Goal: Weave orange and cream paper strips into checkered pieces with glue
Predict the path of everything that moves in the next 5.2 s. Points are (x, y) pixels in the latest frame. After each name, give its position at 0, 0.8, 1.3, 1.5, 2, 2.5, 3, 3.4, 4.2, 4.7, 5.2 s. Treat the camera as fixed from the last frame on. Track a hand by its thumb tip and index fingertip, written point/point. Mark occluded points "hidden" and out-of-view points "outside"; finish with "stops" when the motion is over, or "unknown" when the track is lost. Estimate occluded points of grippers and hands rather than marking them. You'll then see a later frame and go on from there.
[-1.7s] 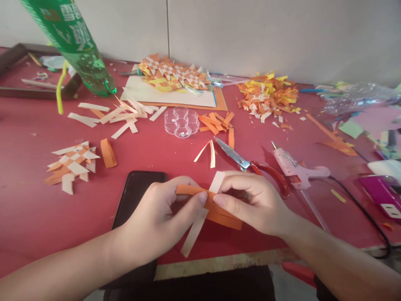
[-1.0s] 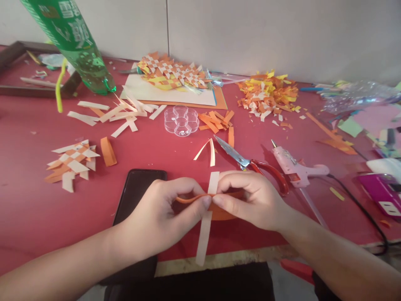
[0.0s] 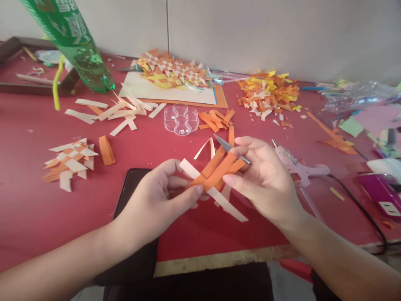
orange and cream paper weave: (207, 182) (205, 183) (205, 184) (204, 181) (205, 184) (202, 180) (202, 181) (201, 177) (209, 190) (212, 195) (193, 187)
left hand: (205, 185)/(195, 183) (204, 186)/(203, 179) (203, 188)/(203, 190) (202, 186)/(199, 191) (205, 189)/(204, 192) (201, 186)/(202, 187) (202, 184)/(201, 187) (201, 180)/(196, 183) (207, 192)/(208, 199) (213, 202)/(209, 201) (189, 187)/(190, 154)
right hand: (225, 175)/(236, 144) (221, 185)/(226, 181) (229, 172)/(247, 149) (232, 176)/(249, 157) (227, 170)/(243, 149) (231, 177)/(236, 177) (212, 215)/(211, 215) (221, 223)/(211, 214) (217, 197)/(213, 196) (218, 203)/(218, 207) (240, 179)/(227, 173)

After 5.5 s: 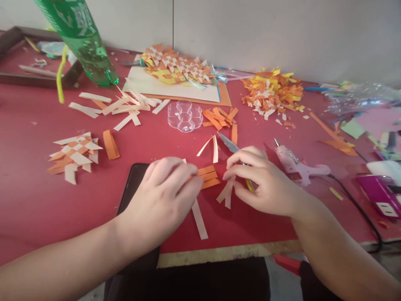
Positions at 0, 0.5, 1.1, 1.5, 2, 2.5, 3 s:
cream paper strip: (227, 191) (230, 192) (210, 193) (214, 196) (206, 196) stops
left hand: (190, 187)/(195, 182) (192, 198)/(192, 201) (194, 198)/(197, 195) (194, 199)/(197, 195) (203, 211)/(197, 197) (200, 203)/(196, 197) (193, 198)/(193, 202)
right hand: (237, 180)/(227, 181) (236, 179)/(227, 181) (211, 185)/(208, 185) (214, 186)/(203, 182) (205, 193)/(198, 181) (203, 193)/(195, 181) (206, 188)/(194, 180)

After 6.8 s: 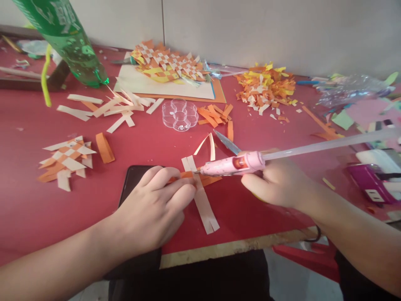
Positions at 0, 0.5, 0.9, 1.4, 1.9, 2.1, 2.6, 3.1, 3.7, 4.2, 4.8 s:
pink hot glue gun: (241, 164) (236, 163) (238, 164) (246, 173) (245, 173) (245, 173) (239, 174) (299, 158) (296, 159) (293, 161) (293, 161)
left hand: (177, 198)/(188, 199) (176, 198)/(188, 198) (176, 198)/(187, 199) (173, 198)/(189, 196) (173, 198)/(191, 194) (173, 197)/(192, 193) (170, 199)/(191, 196) (171, 199)/(186, 201) (172, 204)/(187, 202) (174, 205)/(186, 203) (178, 206)/(193, 201)
right hand: (246, 174)/(236, 179) (246, 167)/(255, 176) (251, 170)/(258, 178) (256, 178)/(265, 191) (254, 175)/(261, 189) (255, 176)/(265, 187) (249, 178)/(268, 186) (312, 162)/(293, 150) (238, 155)/(224, 153) (202, 171)/(186, 176) (206, 173)/(199, 176)

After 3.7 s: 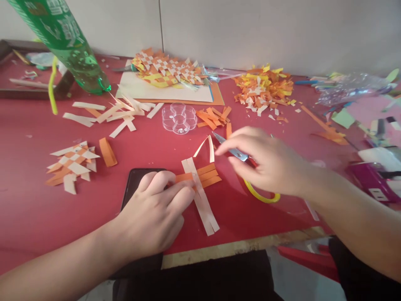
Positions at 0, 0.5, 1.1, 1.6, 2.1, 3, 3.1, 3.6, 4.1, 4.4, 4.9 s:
left hand: (173, 205)/(187, 204) (175, 206)/(186, 205) (178, 208)/(193, 202) (178, 208)/(193, 201) (179, 208)/(192, 201) (171, 194)/(181, 190) (174, 196)/(184, 190) (175, 205)/(191, 195) (175, 201)/(190, 193) (174, 200)/(193, 190) (174, 201)/(197, 191)
right hand: (236, 157)/(222, 155) (201, 173)/(185, 178) (205, 174)/(198, 177) (203, 176)/(202, 180) (203, 180)/(197, 180) (223, 177)/(201, 176) (226, 178)/(204, 175) (228, 178)/(207, 174) (213, 182)/(204, 180) (207, 185)/(198, 183) (208, 192)/(199, 185)

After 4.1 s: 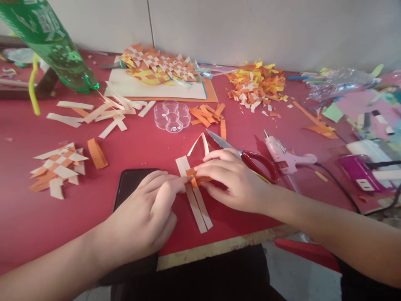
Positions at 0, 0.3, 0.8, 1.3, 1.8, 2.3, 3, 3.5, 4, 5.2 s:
cream paper strip: (197, 194) (197, 194) (197, 194) (197, 194) (197, 194) (197, 194) (199, 196) (205, 200) (204, 202) (203, 198)
left hand: (169, 201)/(185, 192) (168, 200)/(187, 189) (168, 201)/(191, 190) (172, 207)/(189, 195) (176, 213)/(194, 190) (179, 212)/(192, 193) (182, 215)/(194, 194) (180, 218)/(191, 202) (180, 217)/(194, 200) (180, 218)/(195, 201)
right hand: (207, 180)/(198, 178) (202, 183)/(193, 182) (203, 190)/(193, 184) (201, 179)/(196, 172) (207, 176)/(203, 171) (208, 177)/(204, 174) (204, 170)/(206, 170) (200, 177)/(202, 177) (201, 183)/(199, 179) (208, 183)/(206, 184)

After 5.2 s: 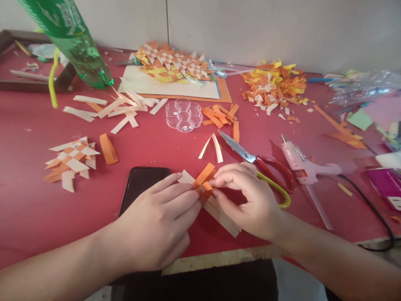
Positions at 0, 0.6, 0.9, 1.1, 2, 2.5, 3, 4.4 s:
cream paper strip: (214, 204) (212, 205) (212, 209) (212, 209) (211, 209) (209, 210) stops
cream paper strip: (214, 142) (214, 142) (214, 142) (214, 142) (230, 188) (217, 199) (215, 209) (213, 208)
left hand: (188, 222)/(204, 205) (185, 219)/(195, 211) (186, 217)/(205, 207) (189, 219)/(203, 205) (195, 218)/(207, 202) (196, 218)/(205, 200) (198, 219)/(206, 199) (200, 227)/(206, 200)
right hand: (219, 187)/(217, 188) (220, 193)/(212, 195) (213, 197)/(212, 198) (211, 200)/(210, 202) (209, 164)/(207, 165) (215, 187)/(206, 185) (217, 194)/(206, 190) (215, 196)/(202, 184)

